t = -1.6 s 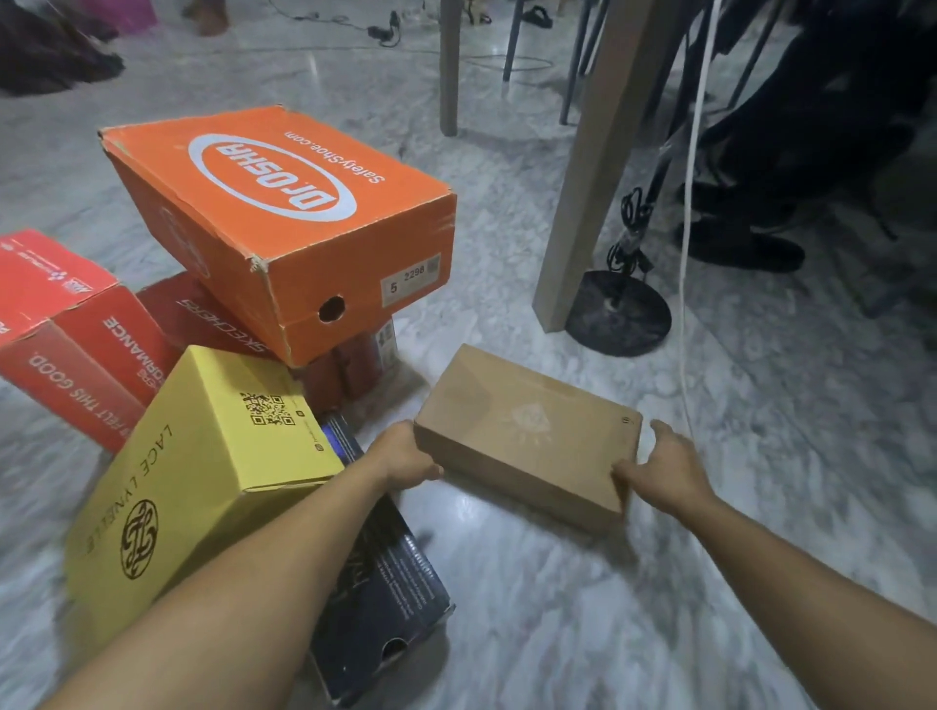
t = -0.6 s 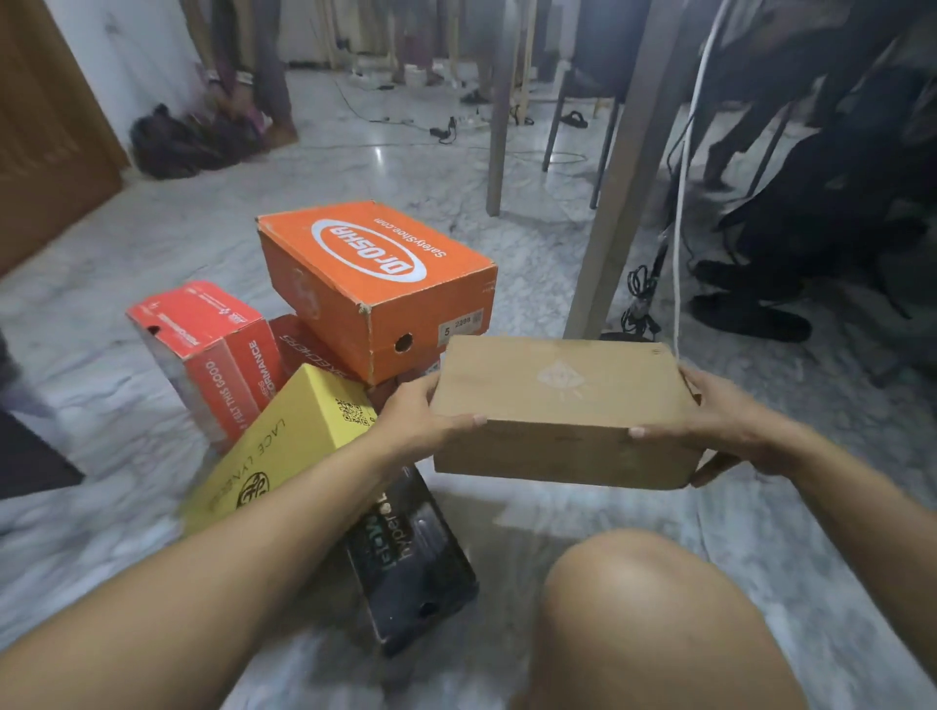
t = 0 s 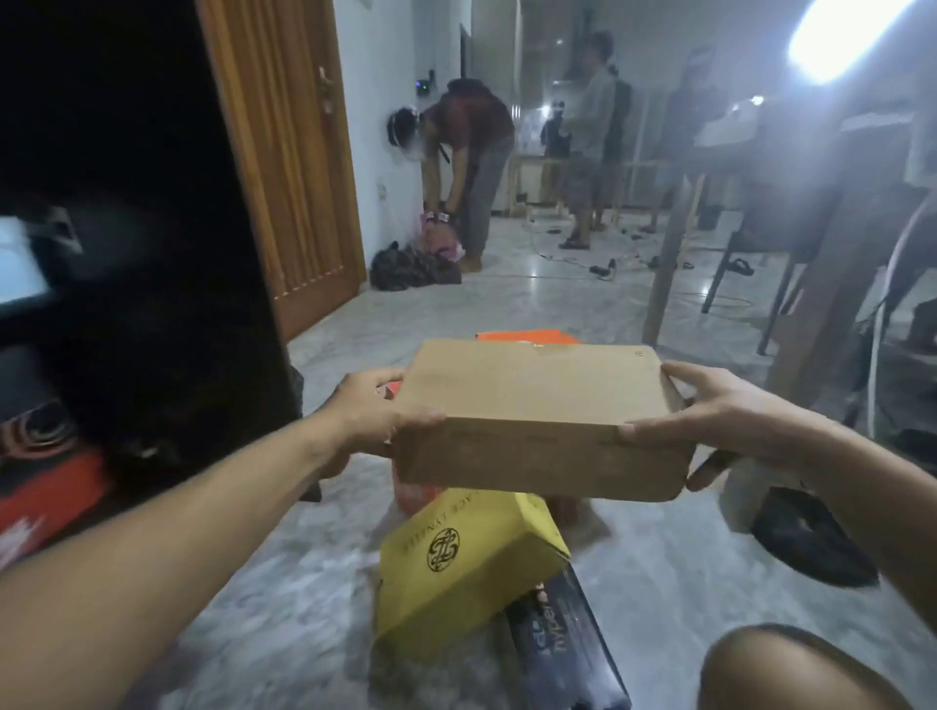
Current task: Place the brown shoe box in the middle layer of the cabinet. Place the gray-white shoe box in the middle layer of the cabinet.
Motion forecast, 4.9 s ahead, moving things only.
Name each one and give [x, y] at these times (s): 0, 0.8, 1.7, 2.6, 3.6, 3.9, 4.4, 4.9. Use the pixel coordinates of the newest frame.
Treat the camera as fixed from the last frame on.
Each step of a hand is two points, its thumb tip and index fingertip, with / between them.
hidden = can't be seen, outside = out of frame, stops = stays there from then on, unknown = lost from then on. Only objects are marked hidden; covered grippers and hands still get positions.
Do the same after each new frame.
plain brown shoe box: [539, 417] outside outside outside hidden hidden hidden hidden
gray-white shoe box with dark lid: [564, 647] [564, 647] [564, 647] [564, 647] [564, 647] [564, 647] [571, 628] [635, 691]
left hand: [449, 416]/[432, 376] outside outside outside [493, 537]/[472, 528] [501, 634]/[505, 620] [499, 674]/[486, 619] outside/[546, 667]
right hand: [627, 435]/[638, 379] [61, 222]/[154, 180] outside [3, 257]/outside [531, 512]/[536, 500] [552, 642]/[571, 619] [575, 706]/[611, 606] [731, 698]/[679, 671]

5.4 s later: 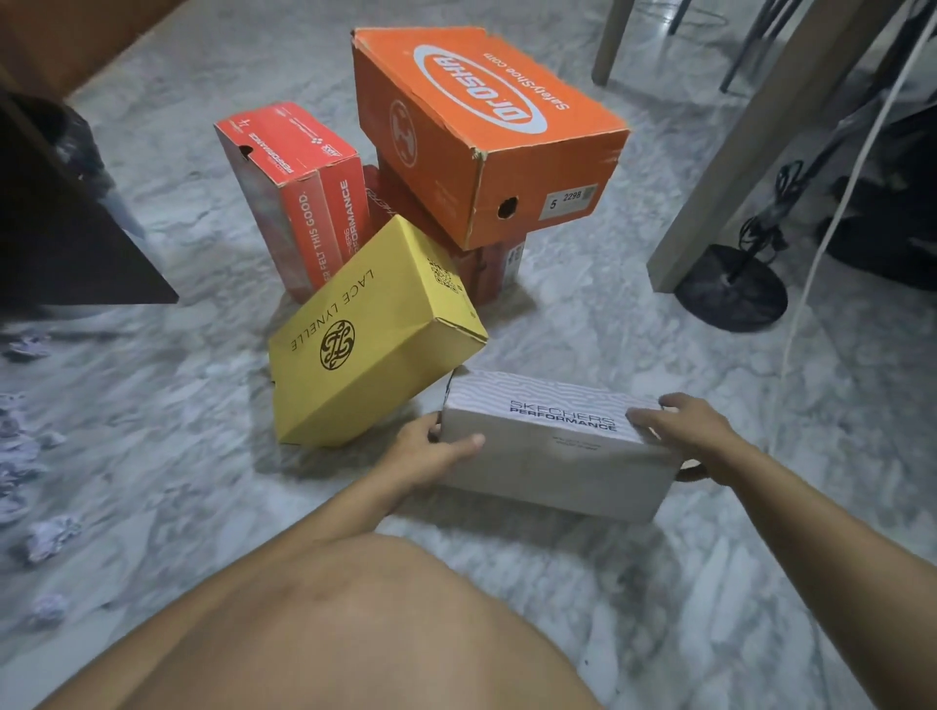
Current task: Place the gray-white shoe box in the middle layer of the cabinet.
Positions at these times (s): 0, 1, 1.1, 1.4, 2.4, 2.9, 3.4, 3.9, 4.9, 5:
gray-white shoe box with dark lid: [559, 444] [409, 338] [318, 288] outside hidden hidden hidden hidden hidden hidden
left hand: [482, 440]/[467, 425] [231, 275]/[182, 284] [96, 216]/[56, 249] outside unknown
right hand: [634, 414]/[657, 396] [550, 229]/[595, 228] [493, 152]/[518, 185] [266, 38]/[300, 74] unknown

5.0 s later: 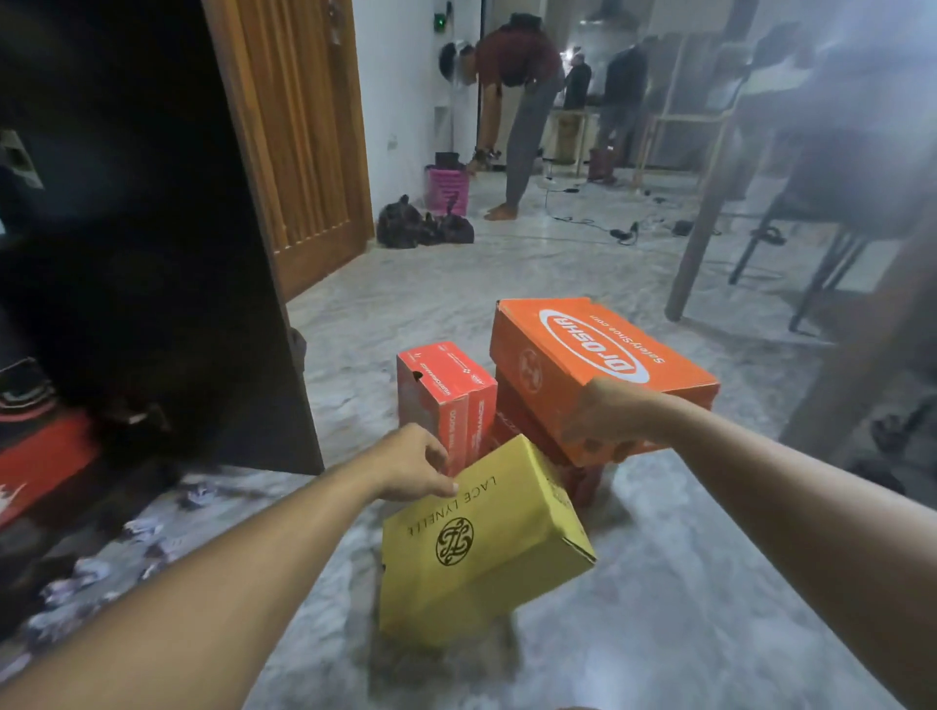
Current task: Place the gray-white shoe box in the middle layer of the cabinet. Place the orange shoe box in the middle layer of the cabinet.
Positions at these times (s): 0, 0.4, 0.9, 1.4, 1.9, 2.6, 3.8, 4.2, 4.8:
orange Dr. Osha shoe box: [597, 369] [597, 369] [618, 364] [645, 387] [670, 362] [561, 345] hidden outside outside
left hand: [463, 487]/[450, 469] [542, 454]/[523, 432] [571, 418]/[550, 397] [534, 320]/[488, 320] [539, 329]/[513, 327] [420, 342]/[369, 280] unknown
right hand: [564, 438]/[575, 445] [625, 387]/[648, 405] [616, 383]/[622, 408] [720, 432]/[704, 441] [767, 389]/[748, 401] [665, 378]/[650, 269] outside outside outside

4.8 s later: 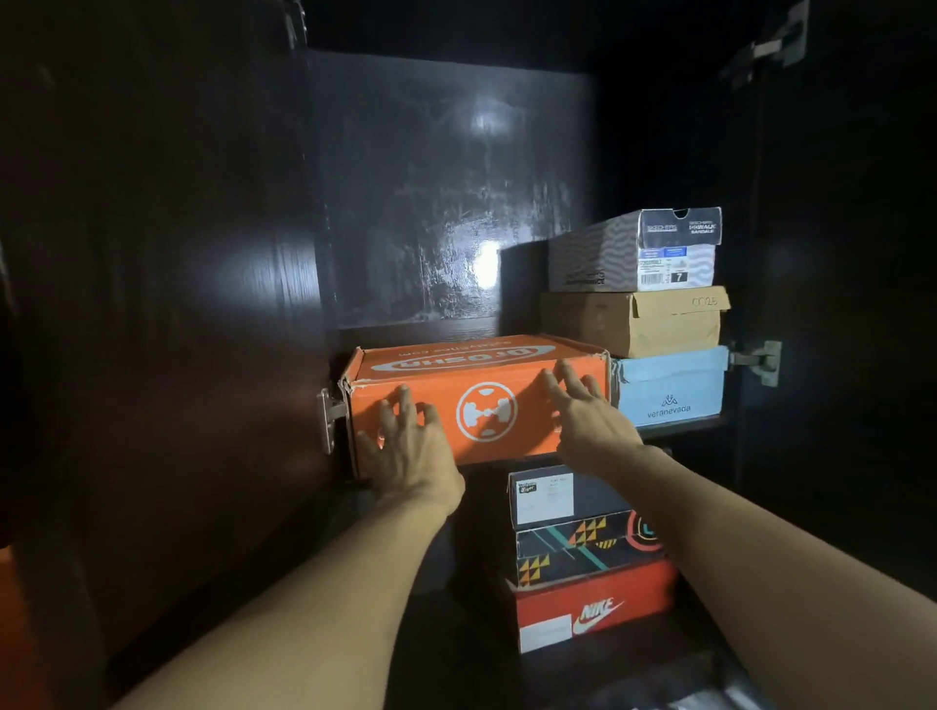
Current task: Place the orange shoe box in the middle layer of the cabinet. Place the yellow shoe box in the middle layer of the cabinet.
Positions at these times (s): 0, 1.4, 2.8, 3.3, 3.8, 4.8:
yellow shoe box: hidden hidden outside outside [595, 343] [456, 337]
left hand: [442, 462]/[423, 394] outside outside outside/[726, 686] [536, 257]/[458, 255] [392, 315]/[347, 286]

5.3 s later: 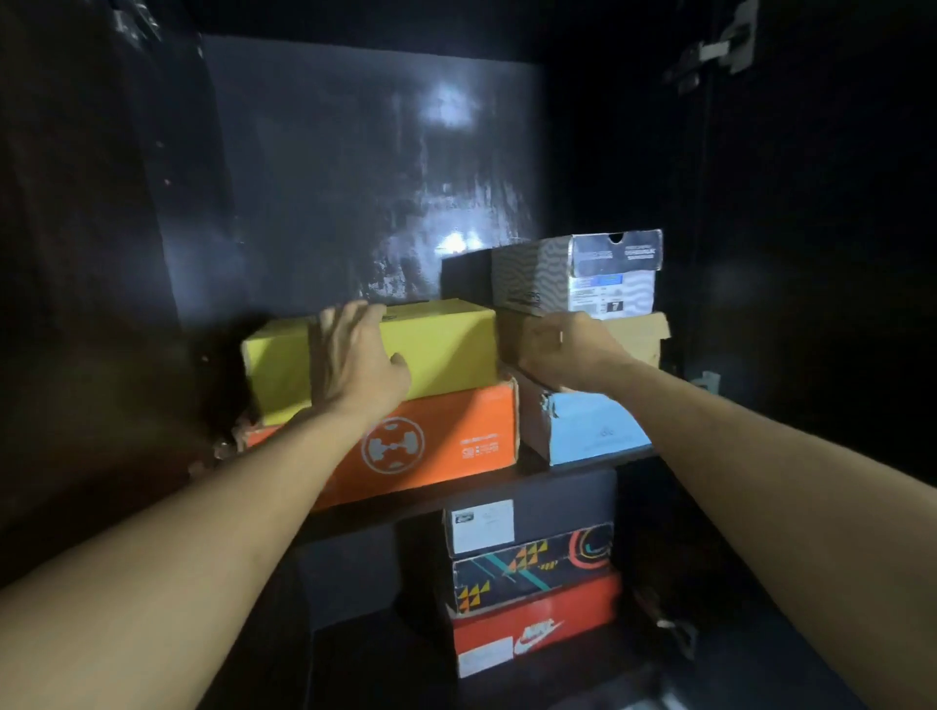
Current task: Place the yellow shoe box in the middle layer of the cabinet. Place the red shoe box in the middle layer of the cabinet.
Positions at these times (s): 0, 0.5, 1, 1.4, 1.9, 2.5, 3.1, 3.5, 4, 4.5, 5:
red GoWalk shoe box: outside outside outside outside outside outside outside [728, 669] [420, 224] [356, 246] [356, 269]
left hand: [396, 354]/[380, 308] [786, 664]/[739, 586] outside outside outside outside outside [562, 584]/[473, 500] [339, 210]/[275, 228] [272, 268]/[221, 228] [286, 285]/[257, 247]
right hand: [525, 360]/[535, 356] [886, 598]/[888, 567] unknown

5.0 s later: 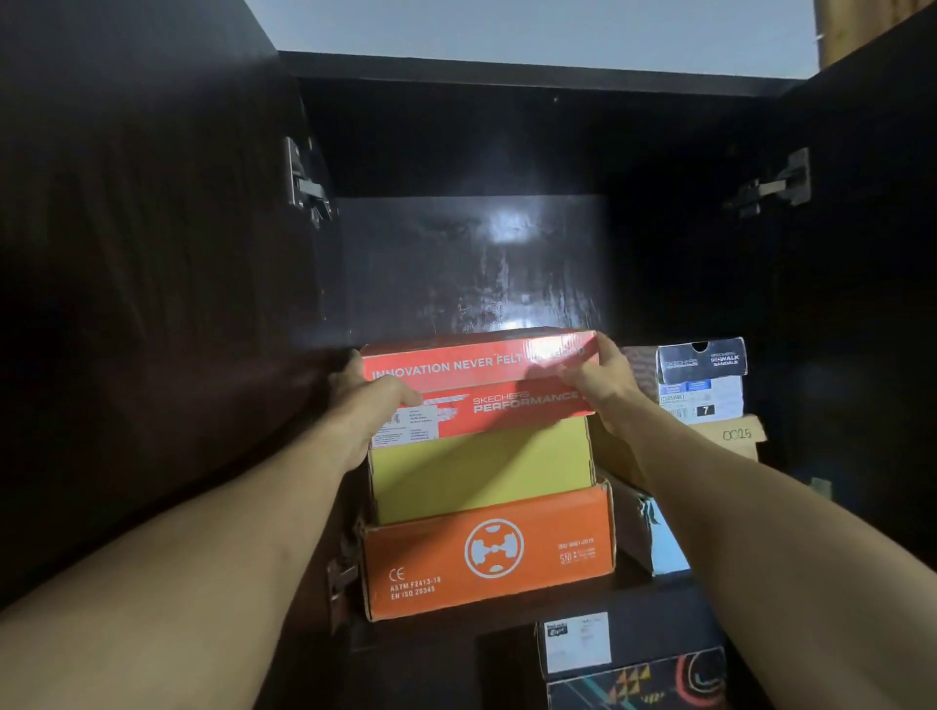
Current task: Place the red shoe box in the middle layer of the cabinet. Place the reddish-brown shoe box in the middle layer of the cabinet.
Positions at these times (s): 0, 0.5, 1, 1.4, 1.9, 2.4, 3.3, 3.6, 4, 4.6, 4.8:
left hand: [420, 401]/[394, 368] [432, 409]/[374, 371] [540, 479]/[538, 431] outside unknown
right hand: [552, 374]/[571, 356] [550, 398]/[563, 372] [745, 471]/[753, 447] outside unknown

